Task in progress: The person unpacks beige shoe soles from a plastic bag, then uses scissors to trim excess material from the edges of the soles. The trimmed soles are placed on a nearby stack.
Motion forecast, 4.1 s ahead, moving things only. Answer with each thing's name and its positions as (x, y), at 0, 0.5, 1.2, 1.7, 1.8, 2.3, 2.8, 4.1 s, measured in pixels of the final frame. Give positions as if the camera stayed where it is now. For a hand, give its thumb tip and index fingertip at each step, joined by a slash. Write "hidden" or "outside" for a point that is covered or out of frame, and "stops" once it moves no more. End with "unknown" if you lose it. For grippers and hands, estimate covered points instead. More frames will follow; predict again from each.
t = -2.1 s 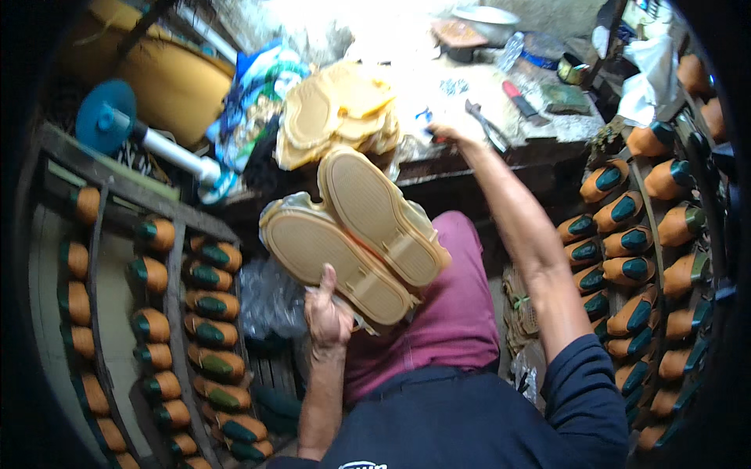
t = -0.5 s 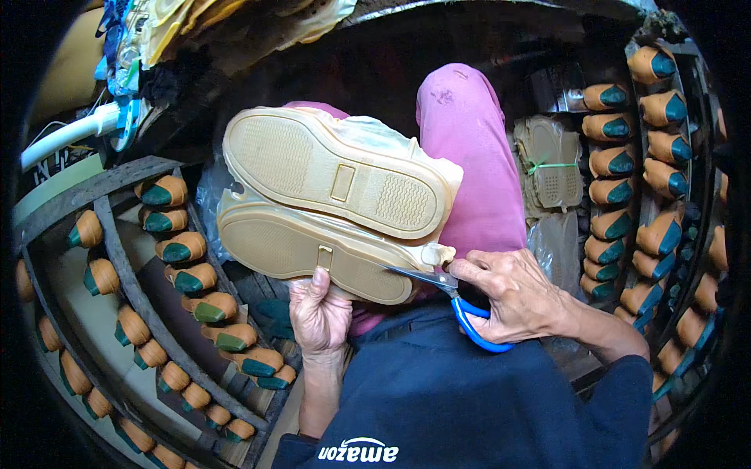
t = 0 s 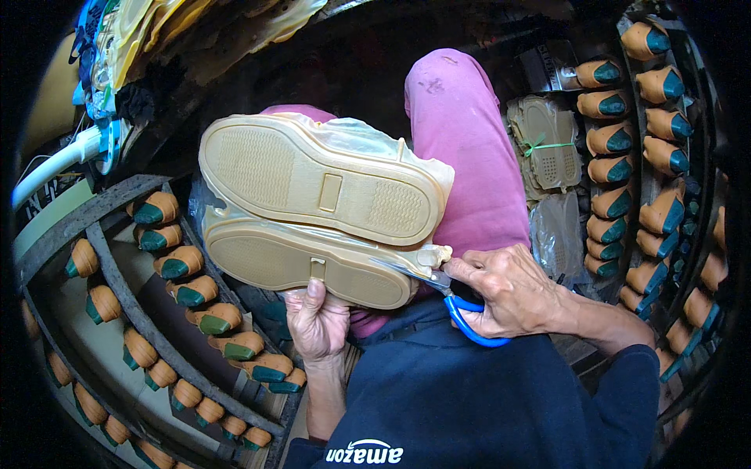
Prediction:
blue-handled scissors: (449, 293) (460, 289) (485, 299) (474, 302) (491, 311) (499, 312) (453, 302) (458, 294)
beige rubber shoe sole: (307, 261) (309, 262) (330, 236) (322, 251) (322, 253) (321, 253) (318, 261) (313, 249)
beige rubber shoe sole: (320, 179) (327, 180) (371, 151) (358, 167) (361, 170) (359, 171) (354, 178) (348, 163)
left hand: (313, 284)/(293, 245) (318, 284)/(299, 247) (334, 255)/(323, 216) (327, 273)/(312, 232) (326, 273)/(312, 232) (329, 271)/(314, 233) (328, 285)/(309, 244) (323, 265)/(310, 227)
right hand: (462, 308)/(451, 270) (473, 303)/(467, 275) (489, 324)/(496, 276) (487, 328)/(490, 287) (498, 336)/(499, 295) (498, 336)/(499, 306) (462, 311)/(459, 277) (468, 308)/(466, 273)

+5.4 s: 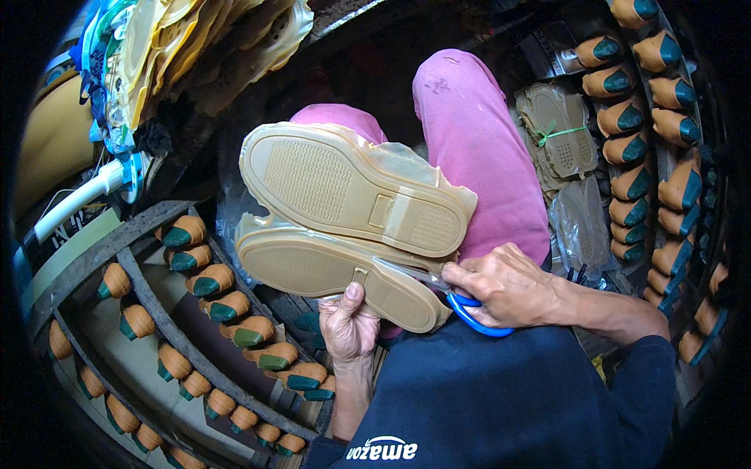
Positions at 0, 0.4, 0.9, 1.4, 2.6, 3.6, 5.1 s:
blue-handled scissors: (451, 293) (446, 298) (439, 295) (446, 296) (430, 293) (418, 296) (397, 293)
beige rubber shoe sole: (343, 274) (346, 281) (350, 282) (348, 282) (342, 277) (353, 292) (339, 292)
left hand: (354, 288)/(341, 254) (354, 290)/(345, 258) (361, 293)/(352, 260) (357, 292)/(350, 259) (334, 290)/(326, 256) (352, 300)/(344, 266) (330, 297)/(322, 266)
right hand: (460, 307)/(452, 276) (456, 309)/(457, 278) (451, 305)/(449, 278) (455, 309)/(457, 280) (445, 307)/(440, 277) (430, 307)/(426, 276) (412, 303)/(405, 271)

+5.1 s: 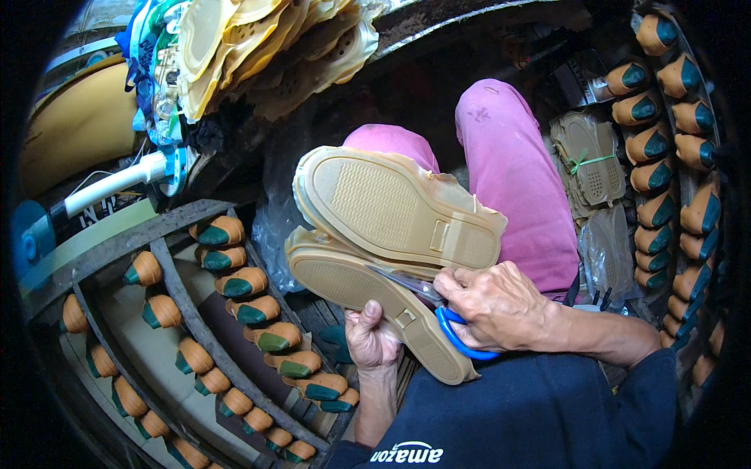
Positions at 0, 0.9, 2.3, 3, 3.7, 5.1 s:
blue-handled scissors: (439, 305) (444, 312) (440, 300) (435, 295) (414, 290) (413, 291)
beige rubber shoe sole: (381, 301) (380, 302) (374, 303) (361, 290) (365, 301) (345, 298)
left hand: (372, 305)/(367, 275) (366, 302)/(360, 274) (364, 306)/(358, 273) (347, 300)/(340, 266) (338, 295)/(332, 261) (316, 287)/(311, 257)
right hand: (451, 315)/(448, 284) (454, 322)/(455, 291) (448, 313)/(448, 283) (445, 304)/(444, 279) (429, 302)/(428, 273) (422, 304)/(416, 275)

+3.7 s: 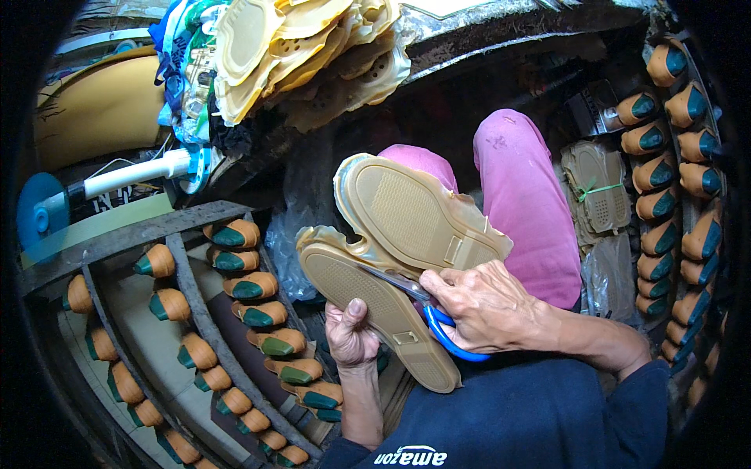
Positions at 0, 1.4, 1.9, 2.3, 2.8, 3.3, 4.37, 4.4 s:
blue-handled scissors: (426, 303) (425, 302) (413, 296) (425, 303) (420, 297) (462, 300) (413, 236) (419, 237)
beige rubber shoe sole: (378, 311) (361, 306) (365, 311) (365, 316) (375, 320) (380, 330) (369, 331) (369, 330)
beige rubber shoe sole: (420, 222) (422, 213) (422, 213) (424, 214) (422, 213) (419, 217) (393, 226) (396, 225)
left hand: (353, 303)/(350, 271) (333, 293)/(331, 265) (347, 302)/(342, 268) (346, 304)/(346, 274) (361, 313)/(360, 279) (367, 323)/(368, 294) (362, 330)/(364, 303) (362, 331)/(364, 303)
right hand: (439, 315)/(441, 287) (433, 316)/(430, 288) (422, 308)/(421, 279) (429, 318)/(429, 286) (430, 308)/(425, 278) (471, 314)/(457, 284) (419, 267)/(406, 254) (422, 271)/(412, 257)

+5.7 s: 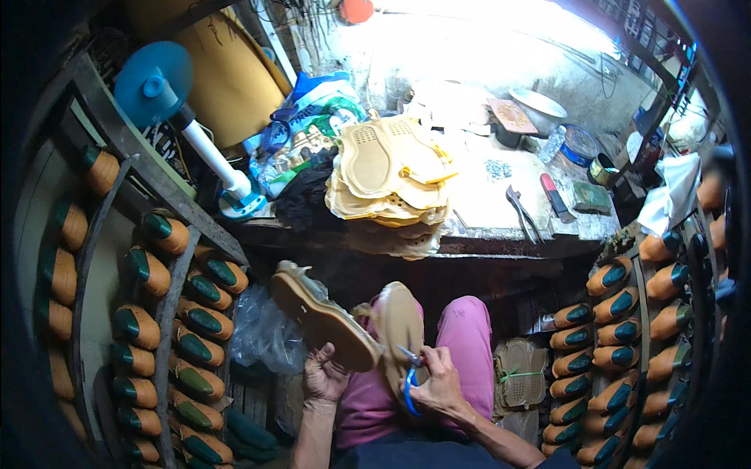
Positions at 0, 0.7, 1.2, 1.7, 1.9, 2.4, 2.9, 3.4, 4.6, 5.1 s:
blue-handled scissors: (412, 375) (442, 158) (428, 372) (404, 366) (406, 370) (426, 395) (419, 394) (431, 409) stops
beige rubber shoe sole: (325, 319) (326, 314) (344, 331) (337, 343) (333, 344) (322, 343) (332, 350) (331, 349) (344, 358) (351, 361)
beige rubber shoe sole: (398, 334) (401, 154) (416, 178) stops
left hand: (325, 349)/(324, 327) (335, 329)/(333, 307) (341, 342)/(354, 324) (330, 354)/(349, 338) (329, 356)/(347, 339) (323, 357)/(330, 337) (335, 363)/(341, 342) (335, 368)/(335, 343) (349, 382)/(351, 356) (358, 388)/(360, 360)
right hand: (404, 380)/(421, 350) (441, 172)/(447, 153) (424, 382)/(436, 352) (403, 380)/(416, 354) (408, 384)/(415, 360) (424, 405)/(427, 385) (420, 406)/(424, 383) (430, 424)/(430, 402) stops

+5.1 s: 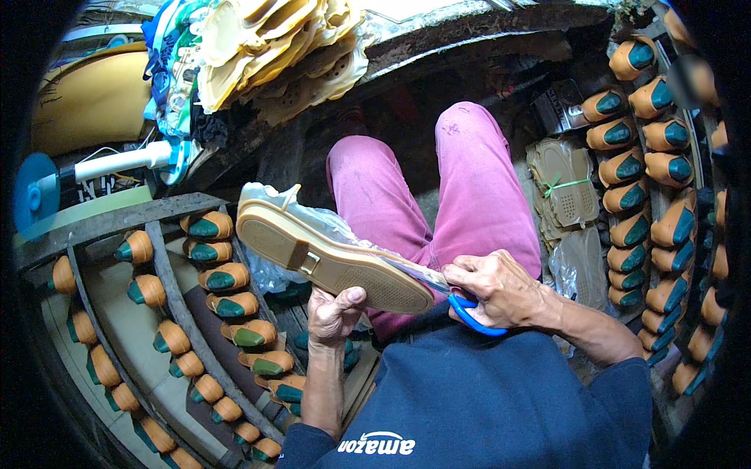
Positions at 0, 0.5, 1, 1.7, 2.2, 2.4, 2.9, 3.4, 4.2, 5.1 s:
blue-handled scissors: (449, 292) (441, 293) (449, 295) (447, 293) (458, 288) (469, 282) (471, 275) (484, 270) (470, 271) (475, 274)
beige rubber shoe sole: (332, 256) (337, 254) (333, 247) (348, 251) (362, 253) (369, 258) (387, 264) (395, 260) (405, 267) (406, 270)
left hand: (352, 286)/(346, 247) (355, 284)/(346, 247) (347, 276)/(325, 237) (367, 277)/(342, 238) (363, 270)/(347, 233) (373, 267)/(358, 232) (390, 267)/(377, 238) (387, 264)/(374, 234) (397, 266)/(380, 236) (399, 268)/(395, 242)
right hand: (450, 311)/(445, 283) (442, 315)/(441, 280) (455, 310)/(447, 283) (447, 315)/(443, 280) (462, 302)/(458, 278) (474, 296)/(471, 273) (478, 286)/(475, 265) (491, 288)/(485, 262) (480, 281)/(478, 260) (482, 290)/(479, 264)

